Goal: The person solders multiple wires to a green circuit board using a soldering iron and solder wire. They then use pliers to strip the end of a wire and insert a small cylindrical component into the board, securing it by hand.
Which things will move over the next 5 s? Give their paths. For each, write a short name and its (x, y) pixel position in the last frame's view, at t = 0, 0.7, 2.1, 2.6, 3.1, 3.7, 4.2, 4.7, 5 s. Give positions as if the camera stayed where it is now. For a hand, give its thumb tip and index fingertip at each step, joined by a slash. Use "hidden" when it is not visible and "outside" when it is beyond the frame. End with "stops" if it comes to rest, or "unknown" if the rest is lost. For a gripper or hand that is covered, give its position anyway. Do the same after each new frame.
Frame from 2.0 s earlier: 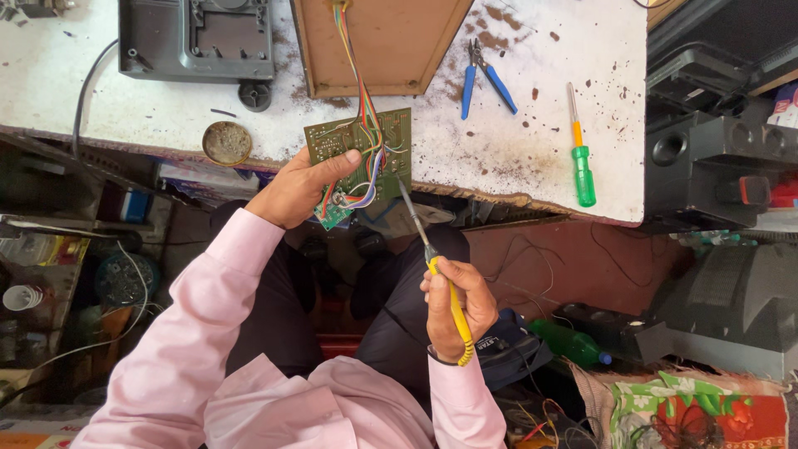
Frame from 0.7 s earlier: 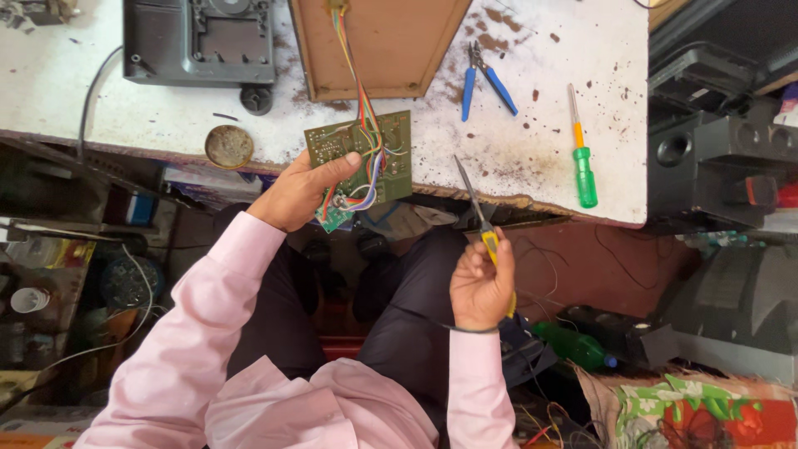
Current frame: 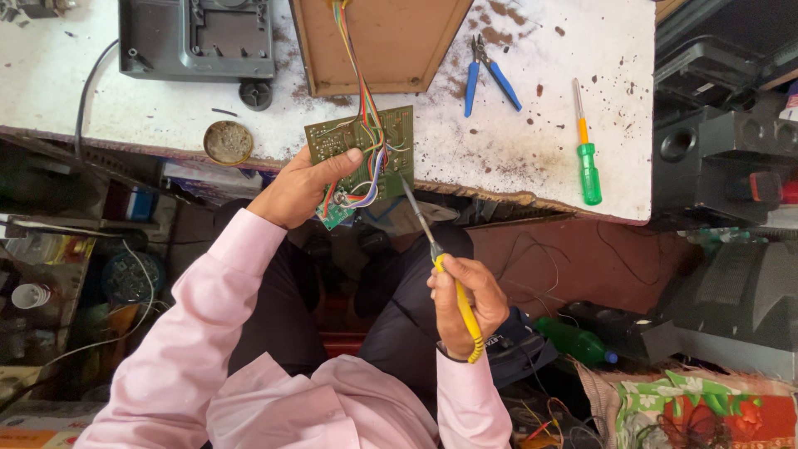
yellow soldering iron: (440, 259) (440, 259) (487, 243) (459, 249) (451, 255) (474, 238) (499, 156) (486, 123) (487, 157)
right hand: (444, 274)/(448, 260) (445, 275)/(448, 261) (508, 253)/(502, 240) (472, 261)/(473, 246) (459, 269)/(461, 256) (493, 242)/(484, 232) (521, 138)/(504, 144) (506, 102)/(486, 110) (483, 130)/(471, 145)

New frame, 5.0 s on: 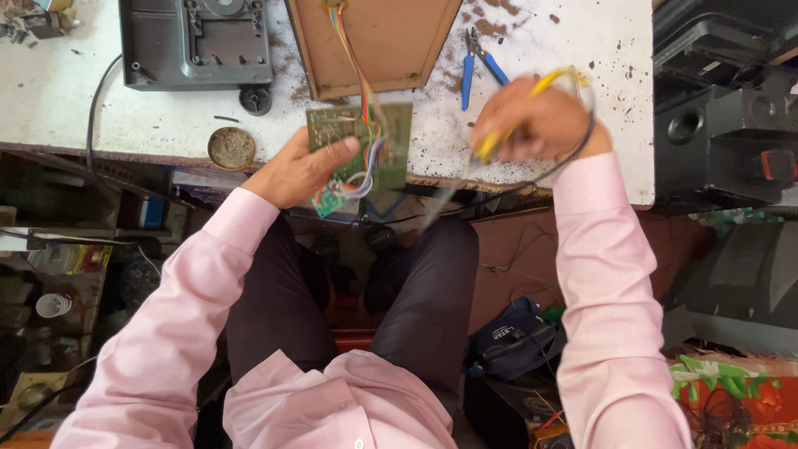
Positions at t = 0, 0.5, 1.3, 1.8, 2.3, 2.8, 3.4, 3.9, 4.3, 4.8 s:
yellow soldering iron: (486, 147) (494, 171) (475, 155) (466, 128) (468, 143) (467, 225) (435, 238) stops
left hand: (355, 144)/(373, 134) (351, 142)/(373, 134) (348, 146)/(368, 135) (350, 150)/(364, 150) (350, 156)/(361, 158) (350, 146)/(370, 139) stops
right hand: (481, 121)/(470, 137) (510, 161)/(503, 159) (492, 140)/(480, 141) (476, 105)/(459, 111) (481, 123)/(463, 128) (480, 232)/(473, 219) (440, 251)/(442, 236) stops

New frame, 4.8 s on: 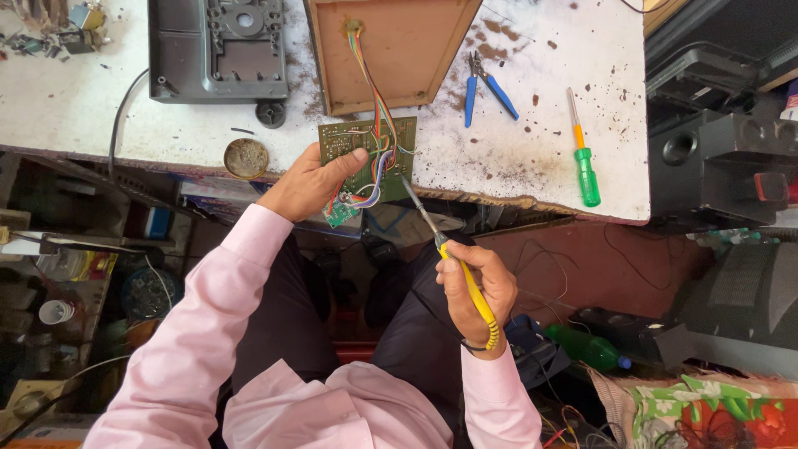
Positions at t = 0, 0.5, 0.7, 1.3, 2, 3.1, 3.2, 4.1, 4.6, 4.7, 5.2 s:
green circuit board with wires: (368, 163) (368, 161) (374, 161) (385, 158) (381, 165) (371, 160) stops
yellow soldering iron: (445, 249) (440, 254) (451, 251) (458, 248) (576, 206) (446, 243) (442, 246) (448, 253) stops
left hand: (363, 154)/(380, 149) (361, 149)/(378, 142) (367, 147)/(383, 138) (380, 147)/(388, 134) (375, 154)/(390, 143) (365, 151)/(382, 149) (365, 152)/(384, 151) (360, 152)/(379, 144) stops
right hand: (450, 262)/(452, 246) (437, 269)/(439, 254) (447, 266)/(447, 253) (455, 264)/(450, 254) (566, 221)/(577, 207) (453, 255)/(456, 238) (449, 257)/(451, 239) (455, 266)/(457, 249) (451, 266)/(451, 249) (449, 266)/(450, 249) (456, 262)/(451, 247)

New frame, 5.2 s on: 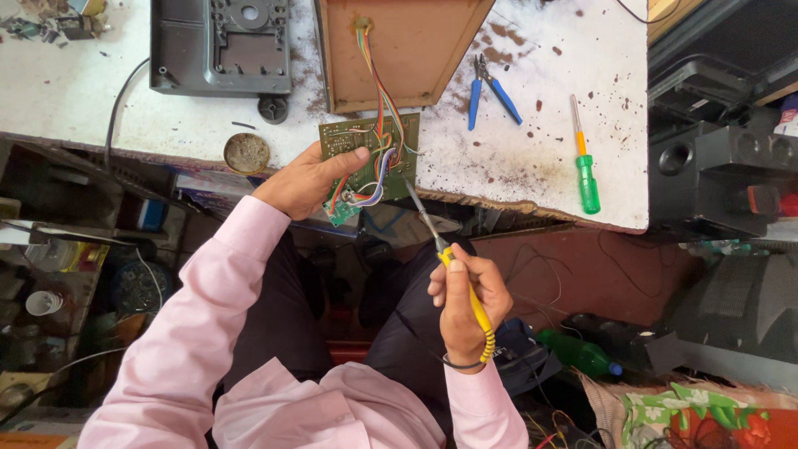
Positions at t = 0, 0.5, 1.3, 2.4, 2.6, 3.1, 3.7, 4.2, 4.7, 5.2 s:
yellow soldering iron: (445, 254) (439, 261) (438, 263) (447, 261) (486, 261) (463, 256) (444, 254) (445, 254) (496, 252) (454, 260)
right hand: (456, 265)/(452, 250) (444, 273)/(448, 257) (443, 276)/(447, 259) (460, 273)/(457, 259) (511, 269)/(496, 260) (471, 270)/(474, 254) (449, 267)/(454, 248) (449, 270)/(455, 252) (516, 257)/(501, 242) (457, 273)/(462, 256)

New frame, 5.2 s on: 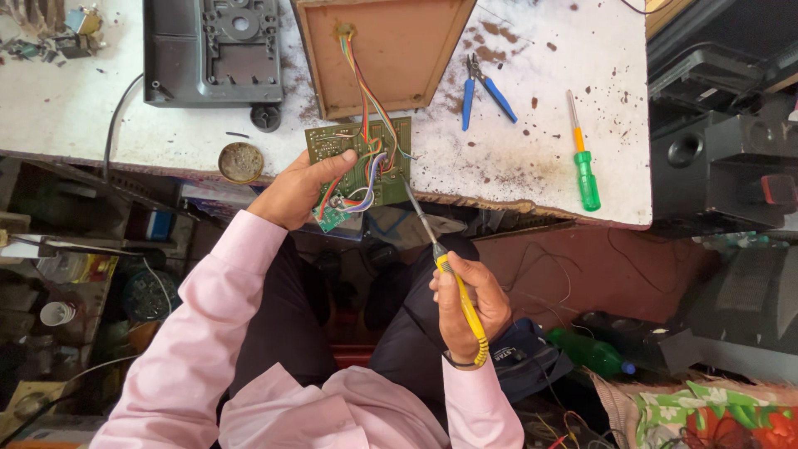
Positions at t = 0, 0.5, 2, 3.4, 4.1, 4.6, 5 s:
green circuit board with wires: (359, 166) (360, 166) (359, 166) (367, 160) (318, 165) (339, 170) (339, 170)
yellow soldering iron: (443, 261) (444, 260) (442, 262) (468, 223) (465, 254) (335, 278) (153, 212)
small cylindrical component: hidden hidden hidden hidden (392, 130) (354, 172) (325, 205)
left hand: (350, 155)/(370, 141) (350, 156)/(370, 144) (350, 155)/(369, 145) (340, 142)/(371, 142) (308, 153)/(322, 140) (263, 201)/(213, 160) (157, 246)/(166, 220)
right hand: (446, 274)/(451, 257) (448, 274)/(453, 257) (447, 278)/(452, 259) (443, 235)/(452, 221) (449, 281)/(449, 256) (306, 304)/(308, 285) (159, 263)/(143, 210)

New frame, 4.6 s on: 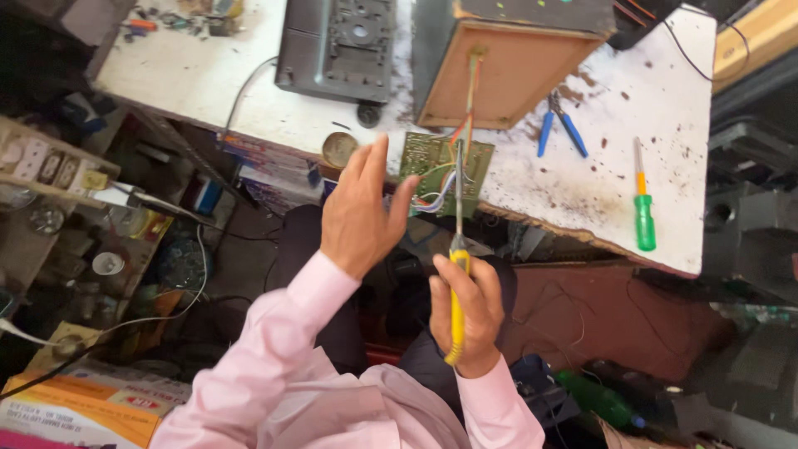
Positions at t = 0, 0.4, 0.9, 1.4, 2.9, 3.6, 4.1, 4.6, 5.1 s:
yellow soldering iron: (459, 258) (304, 174) (117, 3) (150, 33) (150, 33) (150, 33) (150, 33) hidden hidden
small cylindrical component: (471, 172) (439, 196) (400, 226) (515, 159) (432, 279) (412, 298) (407, 319) (419, 300) (414, 292)
left hand: (411, 180)/(382, 137) (310, 203)/(317, 183) (117, 24)/(102, 3) (151, 83)/(129, 49) (430, 292)/(434, 268) (410, 295)/(408, 294) (405, 314)/(402, 318) (413, 307)/(412, 296) (409, 291)/(414, 285)
right hand: (434, 275)/(443, 258) (319, 216)/(333, 167) (390, 231)/(392, 220) (500, 143)/(502, 134) (443, 282)/(440, 281) (419, 294)/(427, 300) (411, 325)/(415, 323) (422, 309)/(428, 285) (424, 299)/(431, 280)

